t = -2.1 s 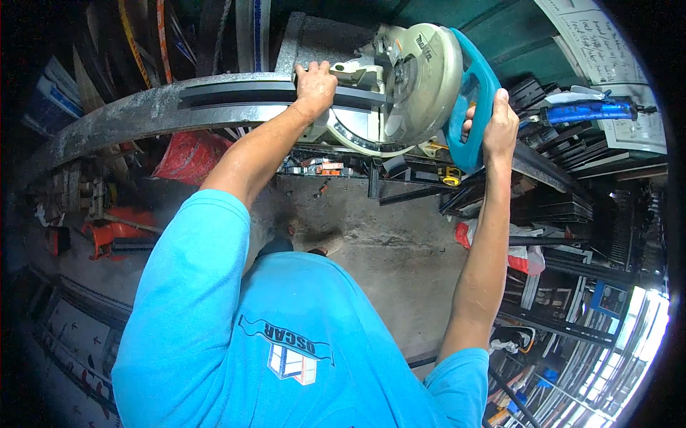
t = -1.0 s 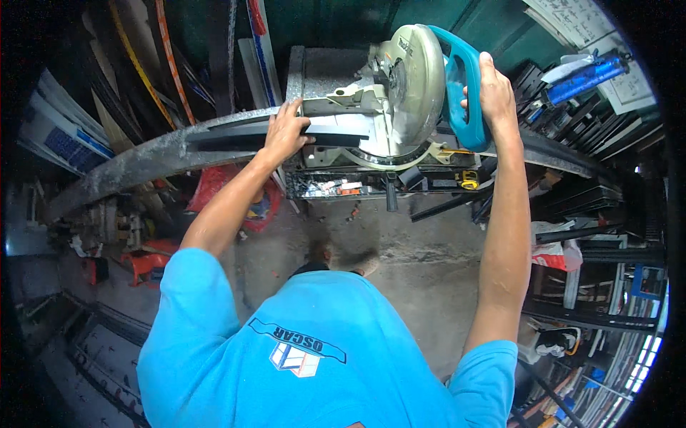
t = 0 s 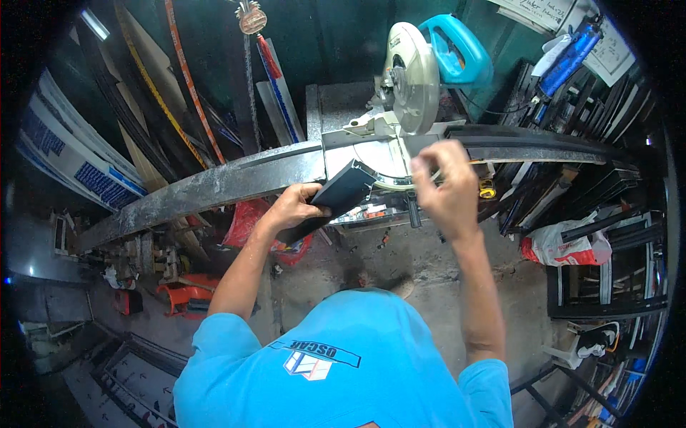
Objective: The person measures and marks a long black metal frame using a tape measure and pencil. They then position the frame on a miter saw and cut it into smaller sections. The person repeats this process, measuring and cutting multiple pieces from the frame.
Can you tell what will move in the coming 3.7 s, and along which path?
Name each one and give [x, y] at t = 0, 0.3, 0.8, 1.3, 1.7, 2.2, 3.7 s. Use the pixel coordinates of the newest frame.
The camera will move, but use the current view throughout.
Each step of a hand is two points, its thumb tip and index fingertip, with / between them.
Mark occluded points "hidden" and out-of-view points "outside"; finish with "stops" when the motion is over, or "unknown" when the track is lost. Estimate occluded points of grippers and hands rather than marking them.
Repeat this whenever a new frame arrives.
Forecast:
black metal frame piece: [322, 205] [337, 209] [298, 178] [308, 160] [312, 159] stops
miter saw head with teal handle: [427, 70] [427, 70] [427, 70] [427, 70] [427, 70] [439, 73] [437, 108]
left hand: [327, 215]/[331, 202] [339, 220]/[342, 206] [301, 175]/[297, 168] [260, 161]/[263, 164] [307, 158]/[300, 155] [353, 155]/[356, 141] [351, 153]/[352, 144]
right hand: [413, 166]/[426, 158] [366, 199]/[385, 201] [408, 189]/[411, 202] [432, 193]/[430, 207] [471, 120]/[466, 125] outside/[445, 13] [481, 72]/[469, 102]

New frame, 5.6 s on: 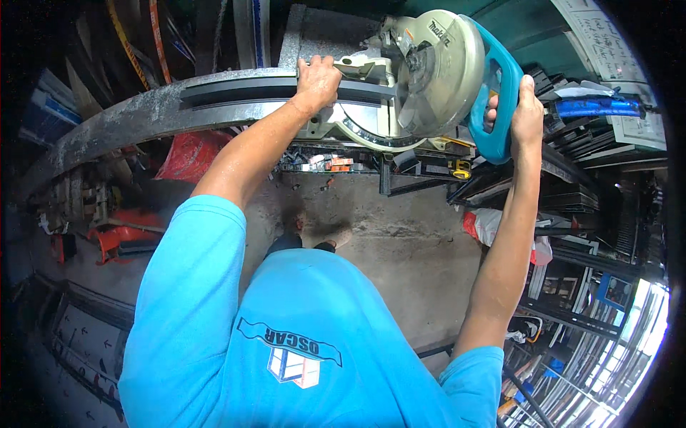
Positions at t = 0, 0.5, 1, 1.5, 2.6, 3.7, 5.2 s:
black metal frame piece: [284, 89] [285, 89] [286, 88] [288, 88] [242, 124] [390, 225] [350, 202]
miter saw head with teal handle: [454, 80] [451, 84] [452, 86] [451, 88] [488, 53] stops
yellow tape measure: [461, 169] [461, 169] [461, 169] [461, 169] [456, 167] [419, 227] [376, 246]
left hand: [328, 90]/[332, 81] [329, 92]/[332, 80] [328, 93]/[331, 81] [328, 94]/[331, 81] [259, 132]/[257, 115] [401, 247]/[408, 199] [376, 175]/[361, 145]
right hand: [530, 77]/[497, 94] [525, 87]/[493, 99] [523, 88]/[490, 100] [522, 90]/[490, 97] [455, 173]/[458, 157] [396, 224]/[415, 199] [365, 216]/[367, 197]

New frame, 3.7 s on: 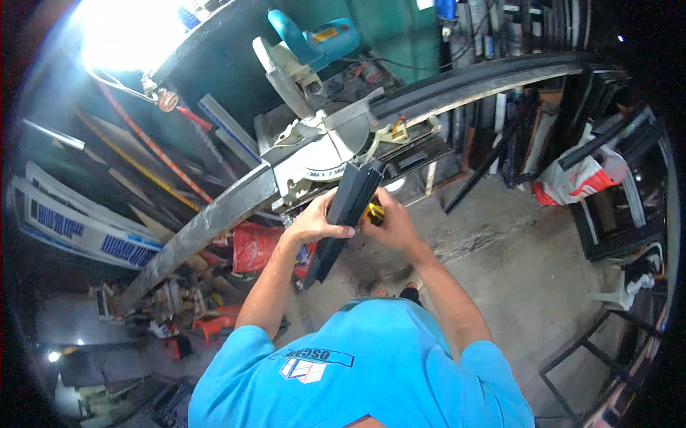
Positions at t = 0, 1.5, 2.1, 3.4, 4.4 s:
black metal frame piece: [340, 223] [297, 220] [268, 221] [272, 236] [388, 240]
yellow tape measure: [374, 213] [334, 237] [403, 249] [399, 251] hidden
left hand: [353, 235]/[355, 197] [288, 192]/[288, 181] [198, 200]/[221, 191] [201, 217]/[221, 207] [381, 217]/[380, 200]
right hand: [360, 222]/[369, 194] [317, 225]/[324, 213] [396, 260]/[400, 239] [393, 261]/[396, 239] [409, 304]/[421, 287]

